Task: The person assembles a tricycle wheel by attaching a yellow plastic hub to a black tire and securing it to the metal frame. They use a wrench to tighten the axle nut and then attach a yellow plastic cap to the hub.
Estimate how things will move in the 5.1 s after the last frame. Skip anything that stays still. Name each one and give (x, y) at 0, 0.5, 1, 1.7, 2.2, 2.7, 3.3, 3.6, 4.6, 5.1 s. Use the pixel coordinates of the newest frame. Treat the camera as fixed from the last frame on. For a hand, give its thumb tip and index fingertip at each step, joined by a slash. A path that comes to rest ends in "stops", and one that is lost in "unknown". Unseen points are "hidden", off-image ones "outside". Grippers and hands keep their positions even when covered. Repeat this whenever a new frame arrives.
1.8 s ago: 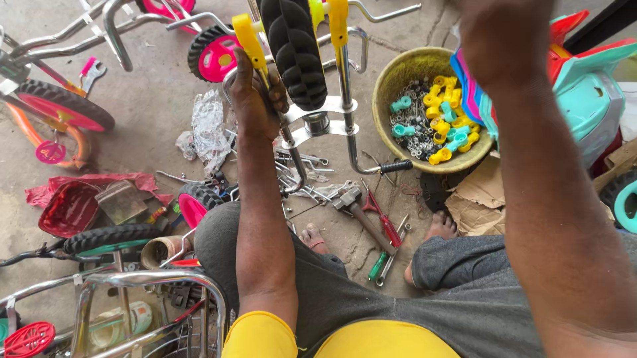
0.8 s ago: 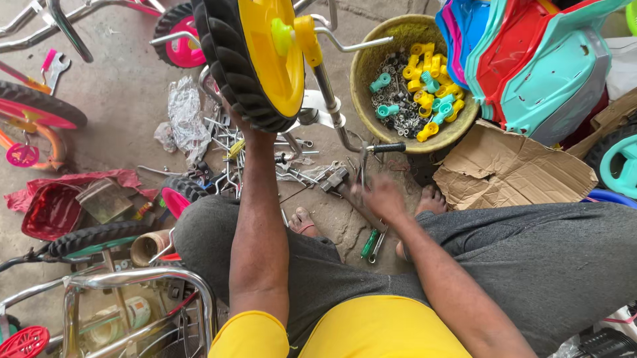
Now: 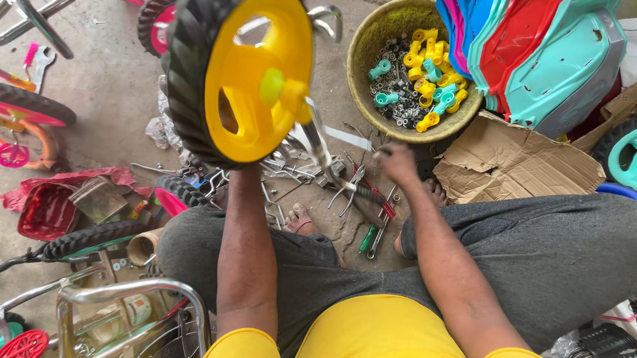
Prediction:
tricycle frame with yellow front wheel: (241, 80) (285, 75) (279, 76) stops
small metal bolts and nuts: hidden hidden hidden hidden hidden hidden hidden (381, 113) (379, 140) (363, 120)
left hand: (232, 92)/(252, 89) (252, 136)/(250, 145) (368, 138)/(371, 134) (345, 102)/(345, 96) (359, 118)/(359, 118) (360, 125)/(358, 126) (363, 120)/(362, 122) (378, 110)/(379, 112) (385, 137)/(379, 139) (357, 117)/(352, 119)
right hand: (379, 155)/(379, 149) (397, 122)/(398, 115) (397, 120)/(386, 113) (371, 139)/(367, 139) (404, 109)/(402, 103) (415, 106)/(411, 102) (421, 113)/(415, 107) (417, 116)/(410, 109) (400, 134)/(396, 126) (378, 147)/(371, 141)

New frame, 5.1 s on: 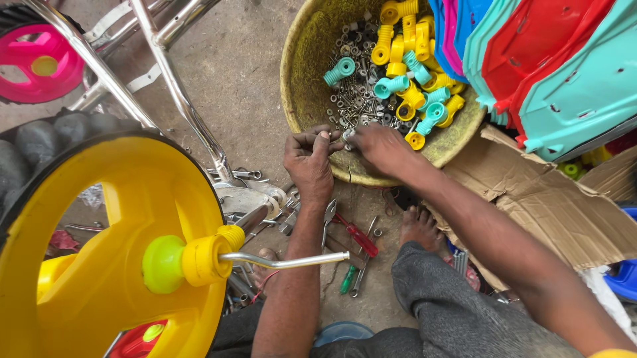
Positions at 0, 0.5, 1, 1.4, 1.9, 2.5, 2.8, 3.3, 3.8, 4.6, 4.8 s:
teal plastic connector: (339, 71) (339, 71) (339, 71) (339, 71) (339, 71) (339, 71) (339, 71) (339, 71) (339, 71) (354, 118) (352, 124)
small metal bolts and nuts: (331, 135) (333, 136) (328, 138) (320, 134) hidden hidden hidden (330, 108) (327, 133) (318, 134) (324, 135)
left hand: (323, 132)/(317, 136) (325, 132)/(318, 134) (318, 133)/(312, 137) (315, 128)/(314, 124) (328, 99)/(329, 96) (310, 86)/(308, 81) (306, 91)/(306, 87) (323, 108)/(333, 108) (317, 127)/(319, 117) (311, 128)/(312, 126) (317, 128)/(319, 124)
right hand: (363, 148)/(353, 140) (360, 125)/(358, 121) (359, 123)/(361, 122) (363, 128)/(369, 126) (359, 120)/(355, 115) (340, 113)/(343, 114) (347, 118)/(347, 123) (372, 105)/(377, 104) (398, 123)/(398, 121) (365, 144)/(363, 140) (385, 148)/(373, 138)

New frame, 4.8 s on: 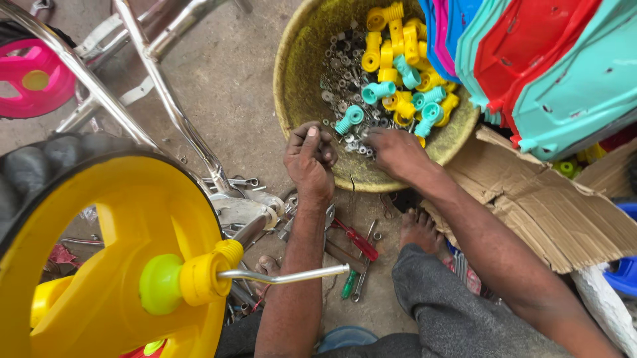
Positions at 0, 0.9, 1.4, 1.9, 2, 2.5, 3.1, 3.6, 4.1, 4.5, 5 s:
tricycle frame with yellow front wheel: (114, 264) (114, 264) (114, 264) (114, 264) (114, 264) (114, 264) (114, 264) (114, 264) (114, 264) (118, 268) (170, 245)
left hand: (313, 131)/(315, 126) (334, 151)/(353, 160) (302, 143)/(321, 148) (312, 143)/(328, 150) (313, 143)/(329, 150) (318, 144)/(333, 153) (336, 193)/(381, 196) (319, 266)/(353, 264) (309, 222)/(324, 223) (267, 235)/(288, 228) (284, 226)/(301, 223)
right hand: (383, 147)/(371, 138) (338, 116)/(340, 109) (341, 104)/(337, 102) (344, 103)/(342, 100) (345, 103)/(344, 101) (342, 105)/(347, 98) (392, 275)/(383, 251) outside/(331, 354) (317, 338)/(303, 339) (301, 280)/(297, 260) (299, 290)/(290, 280)

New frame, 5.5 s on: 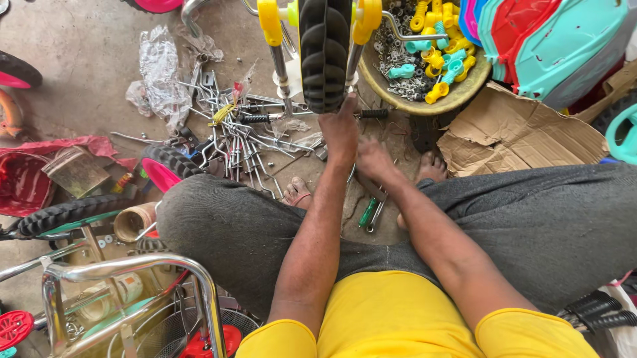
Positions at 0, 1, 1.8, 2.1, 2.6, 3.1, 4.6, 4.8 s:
tricycle frame with yellow front wheel: (324, 40) (309, 9) (311, 6) (316, 5) (312, 9) (319, 13) (249, 104) (255, 104)
red Y-shaped socket wrench: hidden (412, 97) (404, 94) (396, 89) (364, 75) (368, 74) (335, 102) (336, 113)
left hand: (352, 97)/(353, 103) (360, 69)/(343, 45) (365, 52)/(359, 43) (364, 54)/(362, 62) (346, 48)/(357, 59) (355, 57)/(366, 50) (276, 157)/(308, 153) (279, 161)/(311, 152)
right hand: (357, 158)/(354, 143) (427, 91)/(425, 92) (414, 93)/(415, 84) (404, 82)/(410, 83) (369, 76)/(380, 72) (372, 73)/(380, 70) (335, 115)/(326, 98) (338, 121)/(329, 104)

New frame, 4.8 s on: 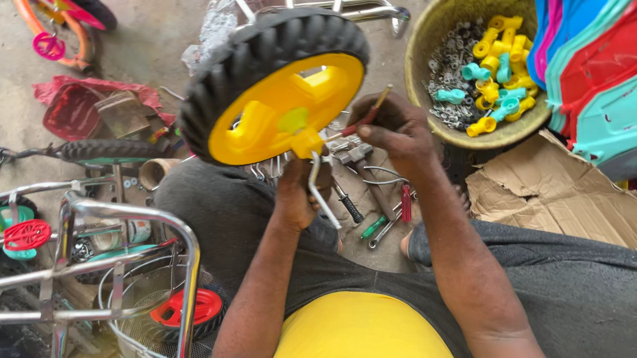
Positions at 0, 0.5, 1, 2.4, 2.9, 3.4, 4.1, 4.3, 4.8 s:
tricycle frame with yellow front wheel: (279, 92) (234, 83) (207, 96) (298, 103) (298, 107) (301, 110) (295, 112) (293, 109) (296, 104)
red Y-shaped socket wrench: (362, 122) (330, 111) (296, 125) (418, 174) (368, 186) (369, 164) (368, 158) (365, 154) (346, 162)
left hand: (292, 153)/(327, 153) (257, 140)/(294, 148) (235, 153)/(277, 160) (320, 186)/(341, 187) (336, 169)/(351, 160) (310, 172)/(310, 155) (311, 173)/(309, 159) stops
right hand: (361, 131)/(358, 110) (324, 121)/(319, 101) (291, 134)/(288, 122) (393, 165)/(396, 159) (359, 188)/(366, 183) (351, 162)/(344, 152) (344, 154)/(338, 150) (344, 151)/(339, 147) (334, 145)/(332, 151)

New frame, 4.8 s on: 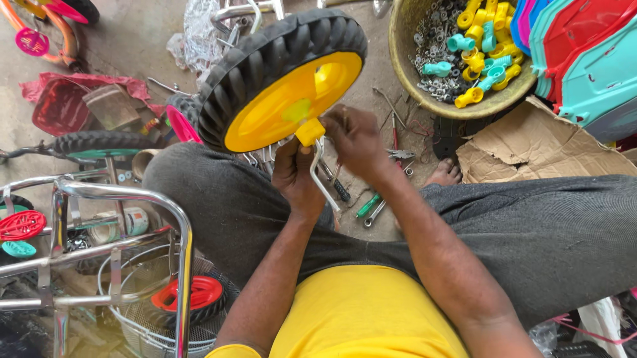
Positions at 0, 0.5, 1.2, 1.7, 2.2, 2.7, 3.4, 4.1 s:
tricycle frame with yellow front wheel: (282, 85) (286, 80) (285, 77) (281, 73) (286, 73) (285, 72) (287, 72) (300, 60)
red Y-shaped socket wrench: (336, 139) (343, 140) (339, 142) (335, 135) (335, 141) (340, 147) (343, 139) (359, 127)
left hand: (304, 150)/(303, 143) (309, 146)/(302, 131) (309, 145)/(301, 130) (307, 142)/(298, 124) (310, 143)/(300, 125) (309, 144)/(298, 126) (310, 143)/(299, 125) (319, 130)/(316, 111)
right hand: (323, 122)/(322, 129) (327, 121)/(322, 120) (318, 126)/(315, 119) (315, 117)/(318, 123) (317, 119)/(316, 120) (326, 125)/(320, 121) (323, 115)/(319, 115) (344, 99)/(340, 99)

